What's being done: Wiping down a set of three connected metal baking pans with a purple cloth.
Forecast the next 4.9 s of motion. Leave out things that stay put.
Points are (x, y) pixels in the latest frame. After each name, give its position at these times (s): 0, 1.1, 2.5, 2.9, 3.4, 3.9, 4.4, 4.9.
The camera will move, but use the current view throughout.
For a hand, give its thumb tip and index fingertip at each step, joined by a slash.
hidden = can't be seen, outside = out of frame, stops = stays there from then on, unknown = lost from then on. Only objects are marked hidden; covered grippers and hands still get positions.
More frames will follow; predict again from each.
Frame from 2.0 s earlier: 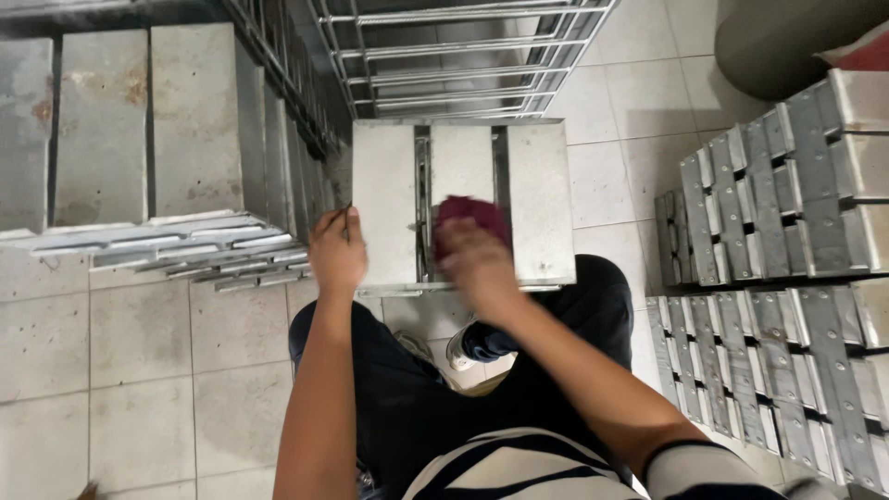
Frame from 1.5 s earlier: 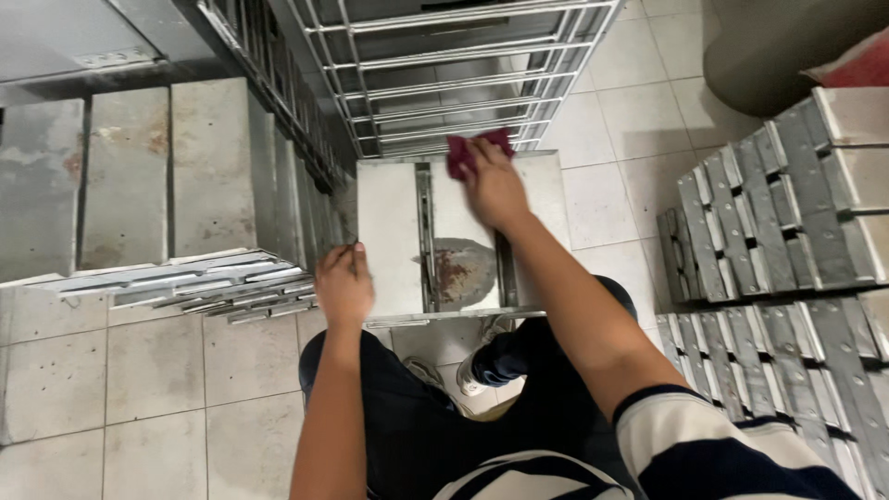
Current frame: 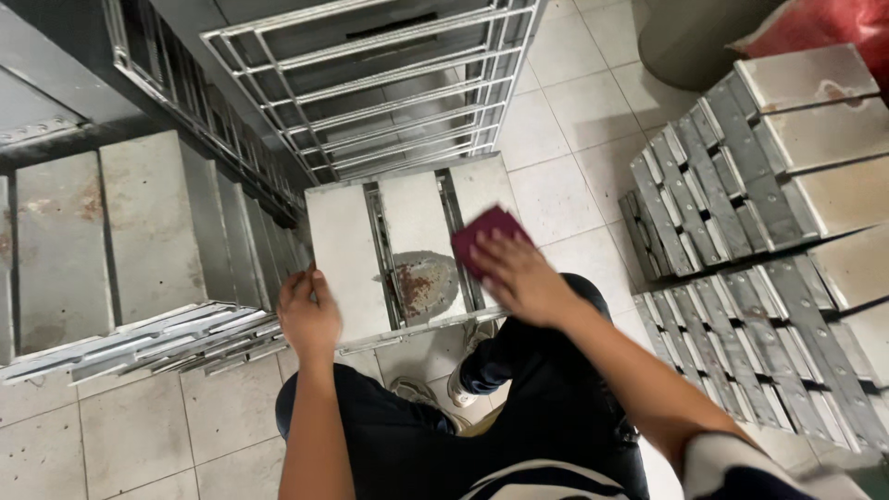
three connected metal baking pans: (414, 250) (414, 238) (428, 236) (425, 233) (430, 233) (429, 234) (427, 247) (420, 263)
purple cloth: (488, 239) (481, 157) (334, 211) (402, 184) (461, 187) (445, 180) (421, 229) (415, 256)
left hand: (320, 278)/(315, 269) (320, 264)/(318, 268) (315, 264)/(323, 269) (314, 261)/(322, 266) (316, 263)/(324, 268) (317, 265)/(324, 270) (335, 270)/(315, 246) (393, 262)/(392, 255)
right hand: (483, 282)/(467, 254) (464, 183)/(461, 159) (304, 214)/(325, 210) (396, 151)/(400, 165) (441, 173)/(448, 176) (458, 178)/(449, 163) (446, 236)/(427, 216) (433, 260)/(415, 242)

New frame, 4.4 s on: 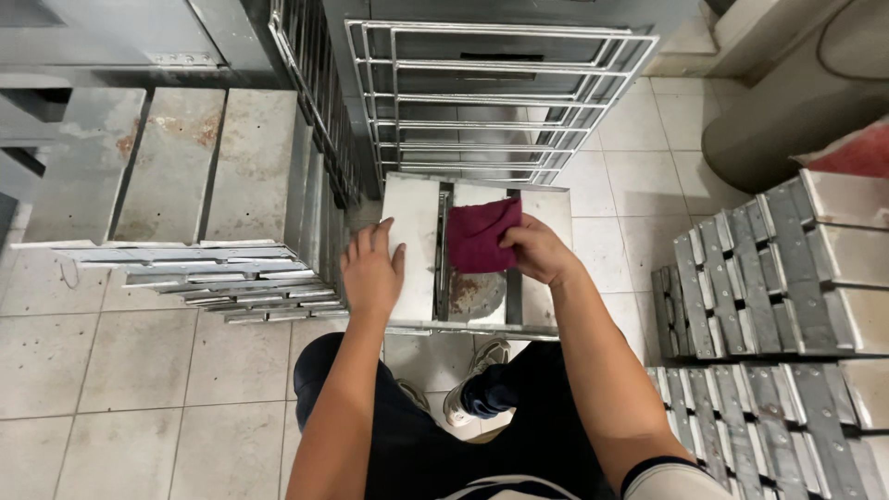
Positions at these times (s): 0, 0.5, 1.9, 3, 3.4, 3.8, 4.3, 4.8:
purple cloth: (482, 235) (477, 254) (378, 204) (581, 171) (459, 235) (474, 184) (448, 190) (542, 271)
left hand: (400, 247)/(389, 221) (464, 250)/(463, 244) (364, 286)/(355, 276) (370, 281)/(358, 264) (372, 276)/(360, 259) (380, 271)/(367, 256) (388, 275)/(362, 266) (393, 272)/(370, 262)
right hand: (504, 247)/(491, 224) (487, 264)/(475, 244) (375, 248)/(364, 228) (570, 206)/(565, 199) (442, 269)/(446, 255) (444, 204)/(447, 179) (452, 208)/(437, 187) (535, 319)/(525, 288)

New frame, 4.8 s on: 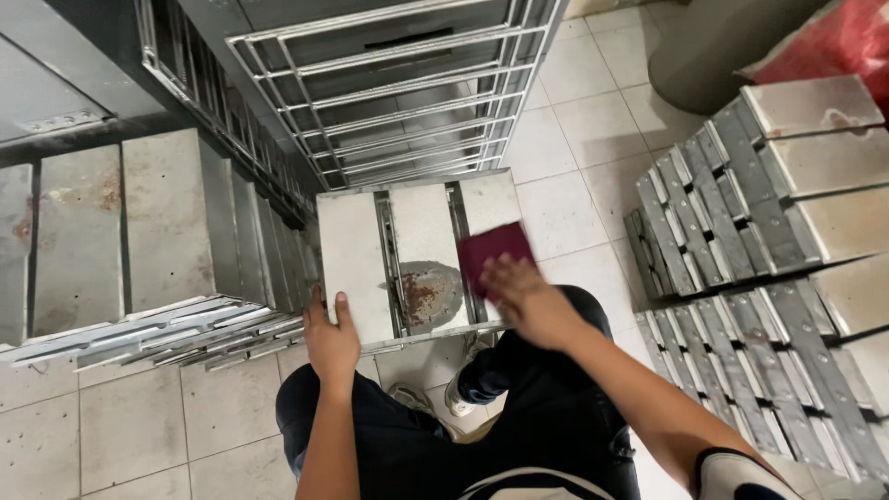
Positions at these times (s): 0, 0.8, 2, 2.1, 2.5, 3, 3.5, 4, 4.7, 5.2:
three connected metal baking pans: (424, 260) (427, 263) (425, 237) (425, 243) (419, 244) (413, 232) (413, 229) (412, 225) (407, 222) (414, 215)
purple cloth: (495, 257) (493, 288) (566, 194) (566, 193) (573, 156) (399, 217) (391, 196) (347, 213) (495, 159) (355, 248)
left hand: (341, 294)/(318, 287) (340, 294)/(324, 292) (369, 320)/(281, 270) (355, 335)/(286, 292) (359, 322)/(259, 279) (361, 318)/(263, 273) (354, 311)/(260, 267) (354, 307)/(258, 265) (361, 299)/(263, 253) (345, 295)/(257, 251)
right hand: (498, 308)/(481, 279) (493, 338)/(477, 312) (579, 185)/(560, 164) (579, 194)/(562, 173) (594, 183)/(568, 191) (393, 274)/(383, 241) (409, 225)/(383, 216) (359, 256)/(323, 226) (507, 203)/(494, 181) (375, 293)/(340, 269)

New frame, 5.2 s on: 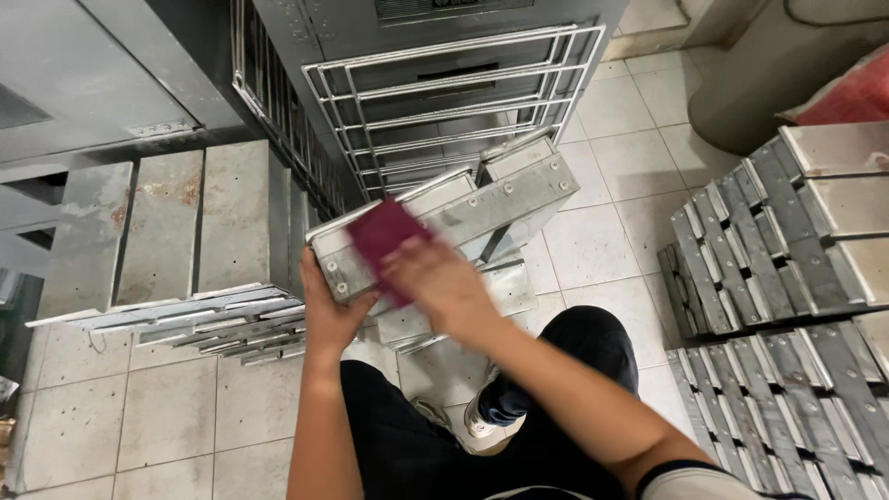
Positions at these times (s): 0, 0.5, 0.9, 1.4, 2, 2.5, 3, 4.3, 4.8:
three connected metal baking pans: (444, 225) (438, 222) (441, 222) (443, 219) (441, 223) (439, 222) (439, 219) (443, 205) (446, 207)
purple cloth: (390, 246) (496, 201) (535, 159) (537, 155) (544, 149) (543, 151) (518, 164) (475, 193) (416, 234)
left hand: (376, 294)/(304, 247) (385, 288)/(304, 241) (387, 285)/(308, 239) (390, 281)/(312, 233) (392, 284)/(312, 235) (393, 282)/(311, 234) (387, 284)/(314, 236) (378, 267)/(311, 221) (367, 201)/(337, 180)
right hand: (404, 287)/(375, 263) (486, 256)/(477, 227) (522, 201)/(514, 175) (522, 193)/(520, 179) (536, 181)/(531, 159) (528, 193)/(515, 181) (527, 198)/(518, 171) (466, 239)/(456, 213) (415, 286)/(396, 267)

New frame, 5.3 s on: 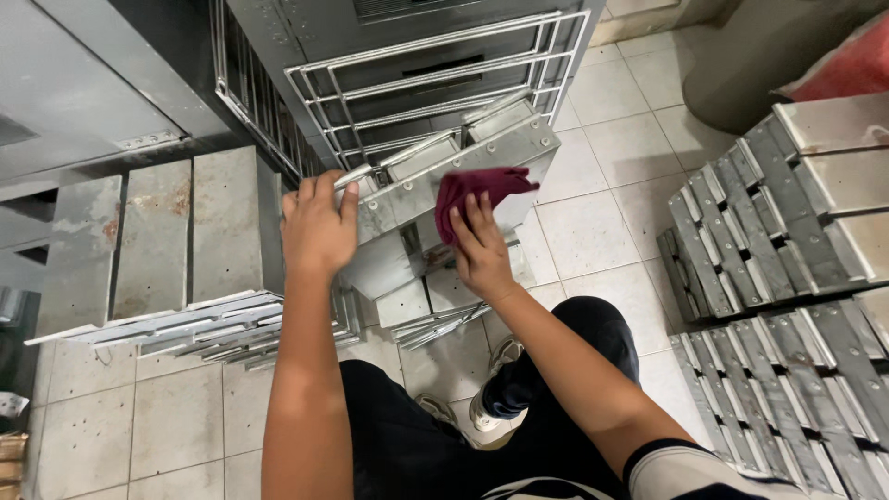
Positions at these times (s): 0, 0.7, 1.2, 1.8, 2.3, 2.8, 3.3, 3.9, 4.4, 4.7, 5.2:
purple cloth: (479, 197) (574, 210) (528, 209) (504, 203) (393, 258) (514, 215) (600, 253) (607, 177) (393, 215) (515, 148) (677, 139)
left hand: (355, 186)/(342, 180) (351, 181)/(344, 178) (352, 183)/(345, 179) (352, 180)/(345, 175) (353, 181)/(347, 177) (352, 179)/(347, 177) (352, 181)/(347, 179) (351, 178)/(346, 177) (336, 172)/(344, 171) (336, 173)/(343, 171) (344, 176)/(346, 174)
right hand: (458, 237)/(451, 211) (612, 211)/(602, 201) (517, 215)/(538, 196) (486, 229)/(490, 201) (390, 301)/(374, 277) (532, 207)/(529, 193) (606, 218)/(619, 228) (636, 174)/(621, 166) (382, 271)/(356, 235) (510, 185)/(491, 155) (703, 123)/(685, 121)

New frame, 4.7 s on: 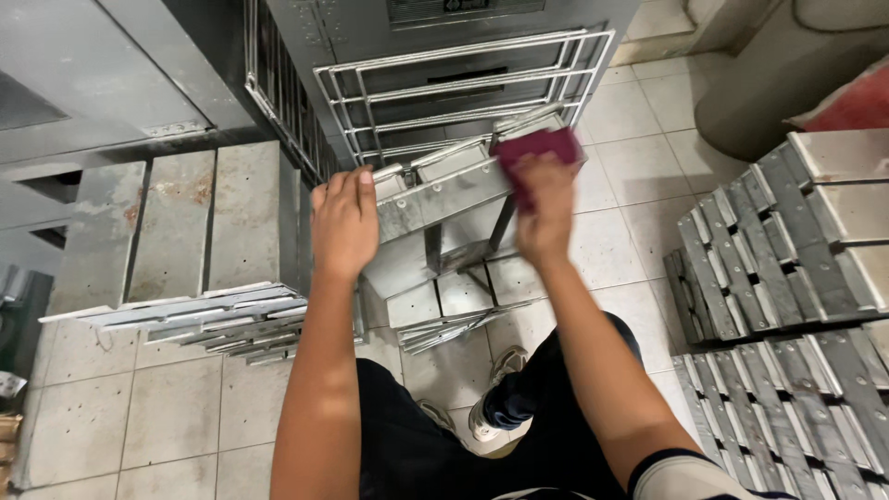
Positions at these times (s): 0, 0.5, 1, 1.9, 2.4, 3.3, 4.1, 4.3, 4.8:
three connected metal baking pans: (461, 201) (464, 199) (465, 199) (466, 199) (465, 198) (457, 200) (460, 205) (476, 210) (487, 217)
purple cloth: (539, 160) (697, 160) (626, 175) (648, 202) (478, 161) (471, 167) (511, 149) (526, 142) (499, 143)
left hand: (364, 174)/(369, 172) (370, 177)/(370, 175) (372, 179)/(372, 177) (374, 178)/(374, 176) (375, 177)/(373, 174) (359, 178)/(369, 171) (396, 210)/(366, 178) (430, 290)/(396, 199) (502, 297)/(427, 224)
right hand: (532, 195)/(515, 165) (724, 147)/(706, 144) (639, 154)/(645, 156) (645, 173)/(656, 181) (463, 212)/(448, 189) (474, 203)/(460, 180) (491, 184)/(484, 167) (528, 171)/(517, 157) (542, 160)/(524, 148)

